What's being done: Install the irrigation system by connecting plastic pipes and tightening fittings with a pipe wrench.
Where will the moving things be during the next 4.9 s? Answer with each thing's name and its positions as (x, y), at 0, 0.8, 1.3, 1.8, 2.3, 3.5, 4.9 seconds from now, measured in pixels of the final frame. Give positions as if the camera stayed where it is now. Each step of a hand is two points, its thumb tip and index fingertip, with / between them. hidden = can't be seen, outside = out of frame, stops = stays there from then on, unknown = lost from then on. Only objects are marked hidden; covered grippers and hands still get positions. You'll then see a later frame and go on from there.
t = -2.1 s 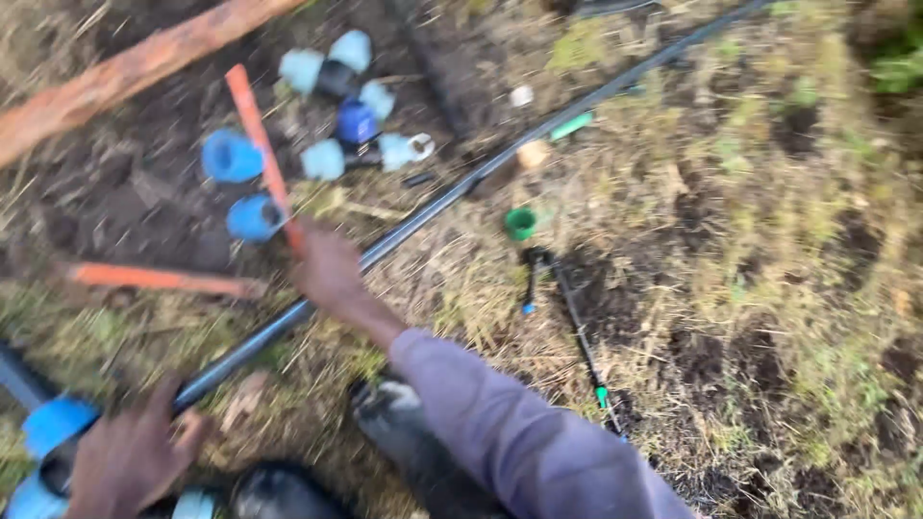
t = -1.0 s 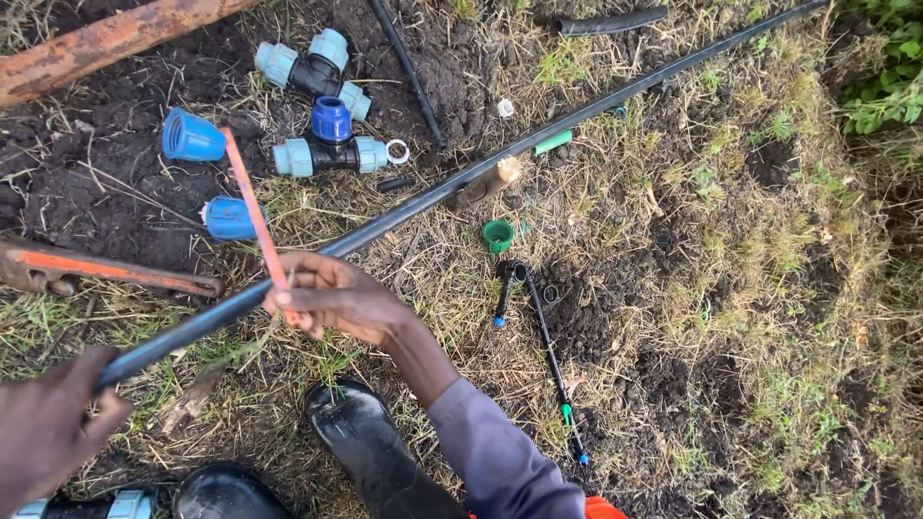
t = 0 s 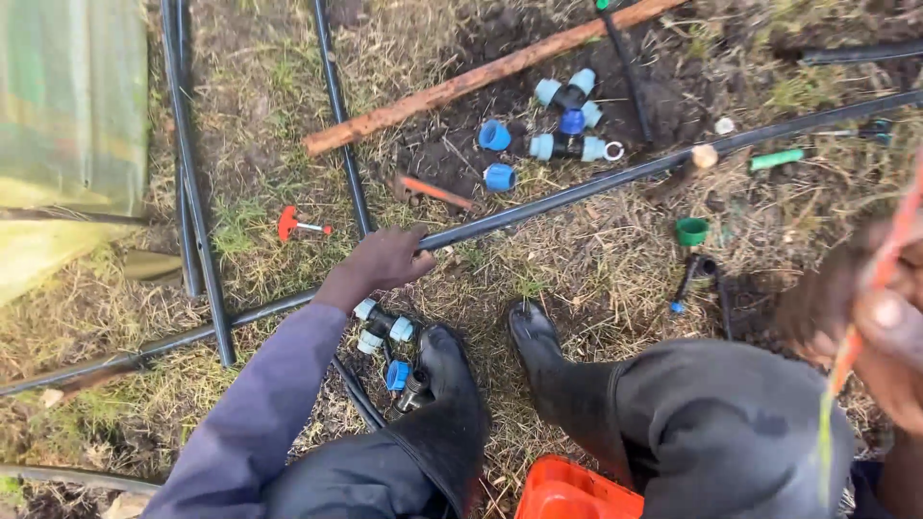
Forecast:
orange hacksaw blade: (883, 267) (548, 329) (551, 332) (526, 365) (531, 356) (506, 335) (451, 325)
long black plastic pipe: (613, 179) (650, 188) (643, 191) (636, 190) (637, 201) (632, 201) (570, 200)
left hand: (432, 256)/(425, 246) (484, 254)/(469, 244) (486, 251)/(470, 229) (460, 260)/(459, 234) (455, 267)/(436, 241) (454, 268)/(433, 255) (405, 263)/(392, 250)
right hand: (856, 305)/(844, 242) (530, 407)/(532, 389) (528, 407)/(533, 395) (521, 430)/(524, 388) (511, 419)/(517, 395) (526, 386)/(511, 400) (470, 370)/(459, 392)

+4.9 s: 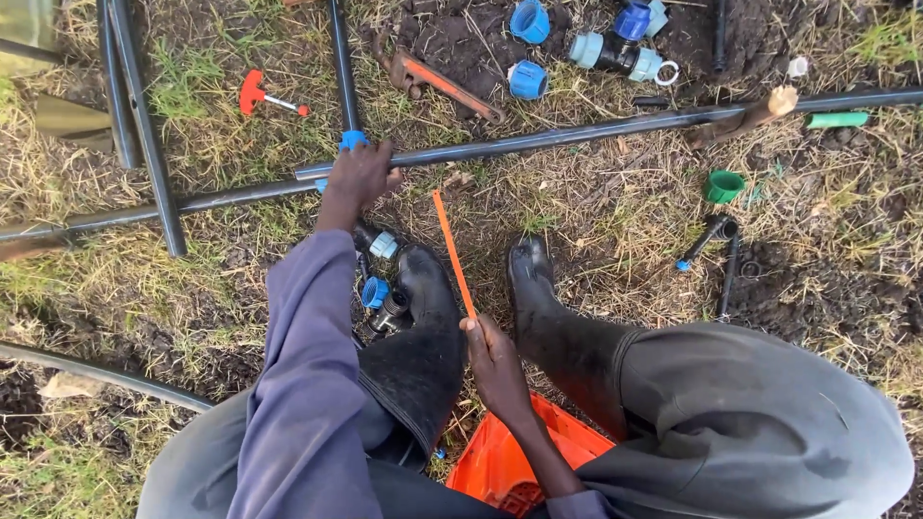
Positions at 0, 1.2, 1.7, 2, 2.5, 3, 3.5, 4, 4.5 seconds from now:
orange hacksaw blade: (457, 265) (456, 270) (454, 273) (454, 273) (453, 278) (462, 284) (459, 279) (462, 276) (477, 258)
long black plastic pipe: (606, 130) (603, 135) (610, 136) (615, 136) (610, 135) (630, 140) (622, 139) (623, 137) (647, 140)
left hand: (399, 174)/(383, 155) (401, 186)/(388, 169) (403, 194)/(393, 177) (403, 193)/(392, 176) (399, 190)/(380, 174) (417, 196)/(399, 176) (417, 195)/(398, 181) (422, 187)/(397, 176) (440, 203)/(416, 194)
right hand: (474, 320)/(458, 342) (470, 320)/(460, 348) (471, 326)/(459, 357) (469, 327)/(459, 355) (471, 330)/(455, 349) (480, 335)/(461, 347) (475, 332)/(457, 341) (477, 342)/(463, 333) (487, 336)/(481, 319)

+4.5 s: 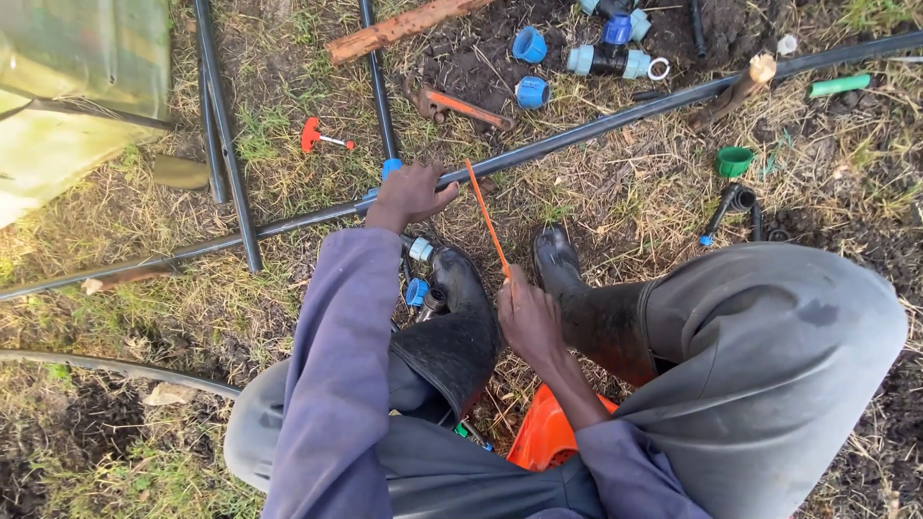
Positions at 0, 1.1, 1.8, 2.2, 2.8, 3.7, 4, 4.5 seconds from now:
orange hacksaw blade: (490, 228) (478, 222) (476, 228) (474, 229) (472, 227) stops
long black plastic pipe: (627, 117) (605, 133) (610, 132) (611, 129) (609, 130) stops
right hand: (504, 293)/(499, 283) (499, 287)/(496, 270) (496, 293)/(492, 272) (494, 295)/(490, 273) (488, 294)/(487, 274) stops

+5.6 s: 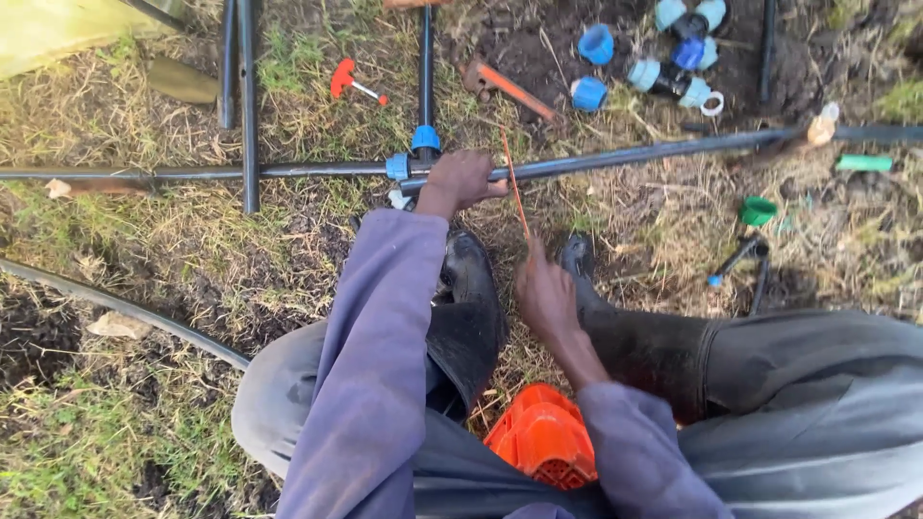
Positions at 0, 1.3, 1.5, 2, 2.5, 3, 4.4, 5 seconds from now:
orange hacksaw blade: (518, 196) (515, 182) (512, 172) (518, 193) (518, 175) (514, 155) (517, 184) (509, 166)
right hand: (525, 266)/(520, 252) (520, 252)/(520, 233) (523, 251)/(523, 225) (522, 267)/(522, 242) (519, 245)/(520, 226) (517, 236)/(521, 210) (523, 233)/(512, 245) (509, 238)/(507, 229)

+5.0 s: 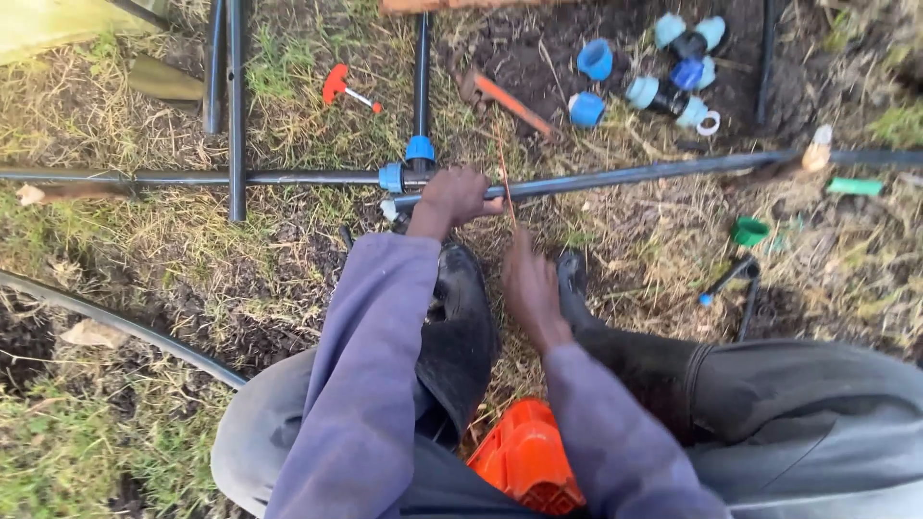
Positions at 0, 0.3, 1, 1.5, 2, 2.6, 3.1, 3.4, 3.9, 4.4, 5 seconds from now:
orange hacksaw blade: (508, 187) (504, 159) (516, 196) (512, 163) (513, 201) (518, 184) (507, 164) (510, 174) (508, 163) (512, 212) (510, 178)
left hand: (506, 209)/(478, 194) (509, 211)/(478, 192) (507, 207)/(481, 194) (500, 208)/(485, 197) (506, 220)/(481, 207) (508, 212)/(482, 198) (501, 205)/(477, 198) (507, 204)/(479, 195) (507, 212)/(480, 198) (503, 223)/(479, 213) (508, 205)/(484, 191)
right hand: (507, 261)/(505, 251) (504, 236)/(499, 239) (517, 268)/(514, 248) (516, 240)/(515, 226) (519, 270)/(513, 274) (516, 245)/(510, 253) (517, 297)/(529, 261) (507, 246)/(511, 226) (511, 226)/(509, 245) (511, 281)/(521, 250) (507, 247)/(510, 237)

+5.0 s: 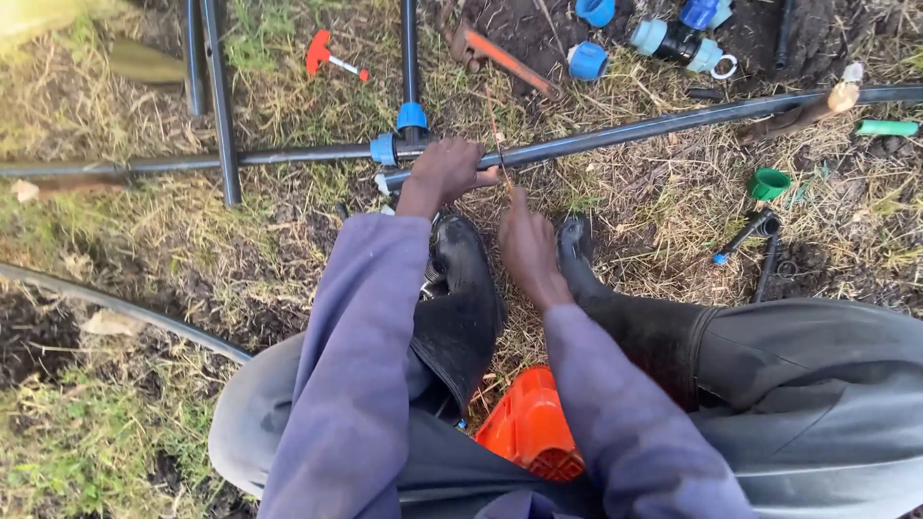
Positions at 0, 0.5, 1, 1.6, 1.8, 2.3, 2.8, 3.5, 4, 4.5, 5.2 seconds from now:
orange hacksaw blade: (499, 147) (500, 142) (503, 175) (503, 148) (502, 174) (503, 183) (504, 149) (505, 171) (506, 153) (503, 159) (512, 177)
long black plastic pipe: (666, 124) (666, 128) (667, 143) (676, 120) (671, 137) (666, 136) (677, 121) (673, 135) (679, 119) (672, 130) (675, 117)
left hand: (501, 176)/(476, 162) (505, 183)/(477, 166) (495, 198)/(473, 189) (496, 177)/(477, 167) (496, 197)/(472, 183) (496, 190)/(476, 183) (503, 174)/(479, 163) (495, 187)/(477, 172) (493, 182)/(475, 169) (499, 183)/(478, 173) (492, 170)/(479, 151)
right hand: (498, 220)/(501, 209) (494, 214)/(507, 193) (504, 244)/(499, 243) (500, 231)/(505, 204) (490, 227)/(494, 235) (507, 252)/(517, 212) (503, 211)/(509, 189) (508, 212)/(515, 222) (505, 210)/(511, 198) (503, 231)/(510, 204) (512, 213)/(527, 223)

